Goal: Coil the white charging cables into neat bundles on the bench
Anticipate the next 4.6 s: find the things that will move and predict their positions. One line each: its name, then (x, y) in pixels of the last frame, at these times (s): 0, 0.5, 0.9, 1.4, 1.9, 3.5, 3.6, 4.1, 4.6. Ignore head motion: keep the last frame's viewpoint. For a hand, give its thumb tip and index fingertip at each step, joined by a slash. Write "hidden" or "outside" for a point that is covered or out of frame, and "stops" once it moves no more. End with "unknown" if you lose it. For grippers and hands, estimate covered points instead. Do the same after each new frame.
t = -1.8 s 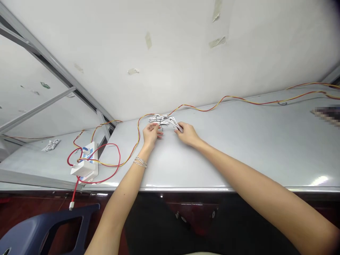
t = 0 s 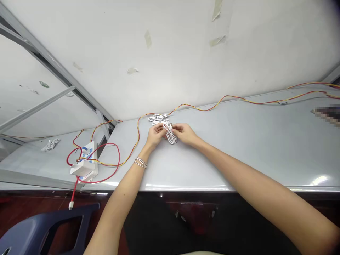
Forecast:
right hand: (172, 130)/(167, 130) (168, 131)/(167, 132) (169, 131)/(169, 130) (171, 127)/(171, 125) (169, 128)/(170, 127) unknown

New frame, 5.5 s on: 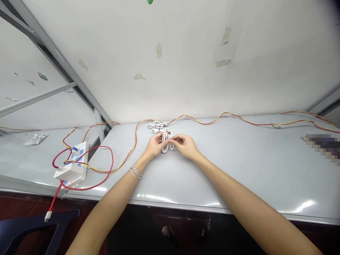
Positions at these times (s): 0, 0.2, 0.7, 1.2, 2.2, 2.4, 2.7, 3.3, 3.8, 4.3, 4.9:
left hand: (172, 141)/(170, 135) (172, 140)/(167, 134) (172, 142)/(167, 138) (170, 141)/(166, 140) (169, 136)/(165, 138) (169, 136)/(164, 137) (166, 133)/(162, 135) (167, 133)/(162, 132) (166, 132)/(162, 132) (165, 131)/(161, 132) (158, 128)/(155, 131)
right hand: (169, 140)/(170, 141) (171, 140)/(172, 141) (171, 140)/(172, 141) (167, 149)/(168, 141) (179, 139)/(175, 138) (178, 138)/(176, 137) (177, 138)/(176, 138) (171, 140)/(174, 140) (171, 139)/(174, 139) (171, 141)/(172, 141) (171, 142)/(171, 141)

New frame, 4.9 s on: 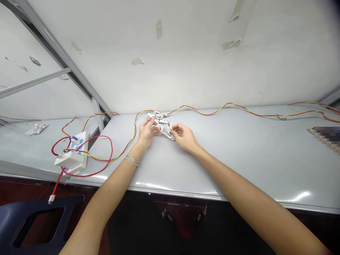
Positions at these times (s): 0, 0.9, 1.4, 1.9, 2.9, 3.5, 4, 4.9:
white charging cable: (166, 131) (169, 135) (168, 136) (171, 136) (169, 135) (170, 136) (169, 137) (169, 131)
left hand: (157, 117)/(154, 121) (160, 120)/(158, 125) (153, 116)/(152, 123) (147, 113)/(148, 121) (163, 129)/(160, 131) (166, 133)/(164, 135) (165, 133)/(165, 136) (167, 125)/(166, 127)
right hand: (171, 132)/(171, 131) (179, 123)/(179, 124) (178, 124)/(178, 124) (180, 126)/(178, 126) (176, 132)/(178, 133) (173, 137)/(177, 140) (172, 138)/(174, 141) (172, 131)/(175, 132)

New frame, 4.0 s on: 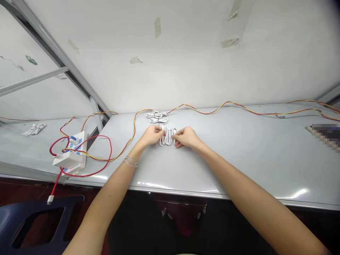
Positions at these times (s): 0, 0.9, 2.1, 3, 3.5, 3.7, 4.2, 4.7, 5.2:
white charging cable: (168, 136) (169, 130) (165, 131) (163, 129) (163, 130) (163, 130) (165, 130) (165, 130) (165, 133)
left hand: (165, 132)/(165, 135) (166, 124)/(166, 126) (169, 127)/(161, 127) (166, 123)/(163, 121) (168, 125)/(166, 122) (168, 126)/(166, 122) (168, 128)/(166, 122) (170, 129)/(171, 124) (170, 127)/(172, 129)
right hand: (171, 137)/(174, 140) (171, 130)/(174, 131) (171, 129)/(174, 130) (175, 126)/(177, 128) (170, 132)/(173, 132) (170, 134)/(172, 133) (168, 134)/(171, 134) (169, 135)/(169, 127) (166, 137)/(169, 132)

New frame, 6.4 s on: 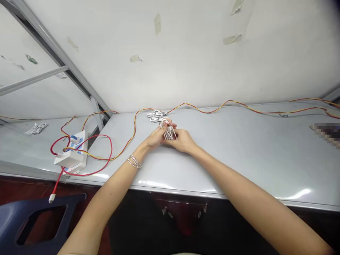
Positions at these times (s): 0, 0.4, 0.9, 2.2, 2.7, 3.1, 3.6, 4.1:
left hand: (167, 121)/(171, 126) (170, 123)/(170, 124) (170, 127)/(169, 128) (171, 128)/(167, 120) stops
right hand: (163, 141)/(166, 140) (172, 136)/(172, 138) (170, 135)/(174, 135) (171, 129)/(171, 130) (174, 127)/(174, 127) (175, 124)/(175, 125) stops

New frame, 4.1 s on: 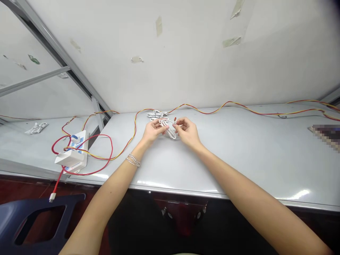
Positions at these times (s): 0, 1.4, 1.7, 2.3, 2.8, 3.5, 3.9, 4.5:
left hand: (170, 127)/(168, 120) (171, 126)/(167, 126) (170, 127)/(168, 124) (172, 129)/(170, 129) (171, 127)/(168, 127) (171, 127)/(167, 127) stops
right hand: (173, 124)/(176, 125) (170, 138)/(167, 135) (168, 136)/(169, 132) (169, 133)/(169, 130) (168, 131)/(169, 130) (171, 131)/(170, 130) (171, 132)/(171, 130) (168, 132)/(169, 130)

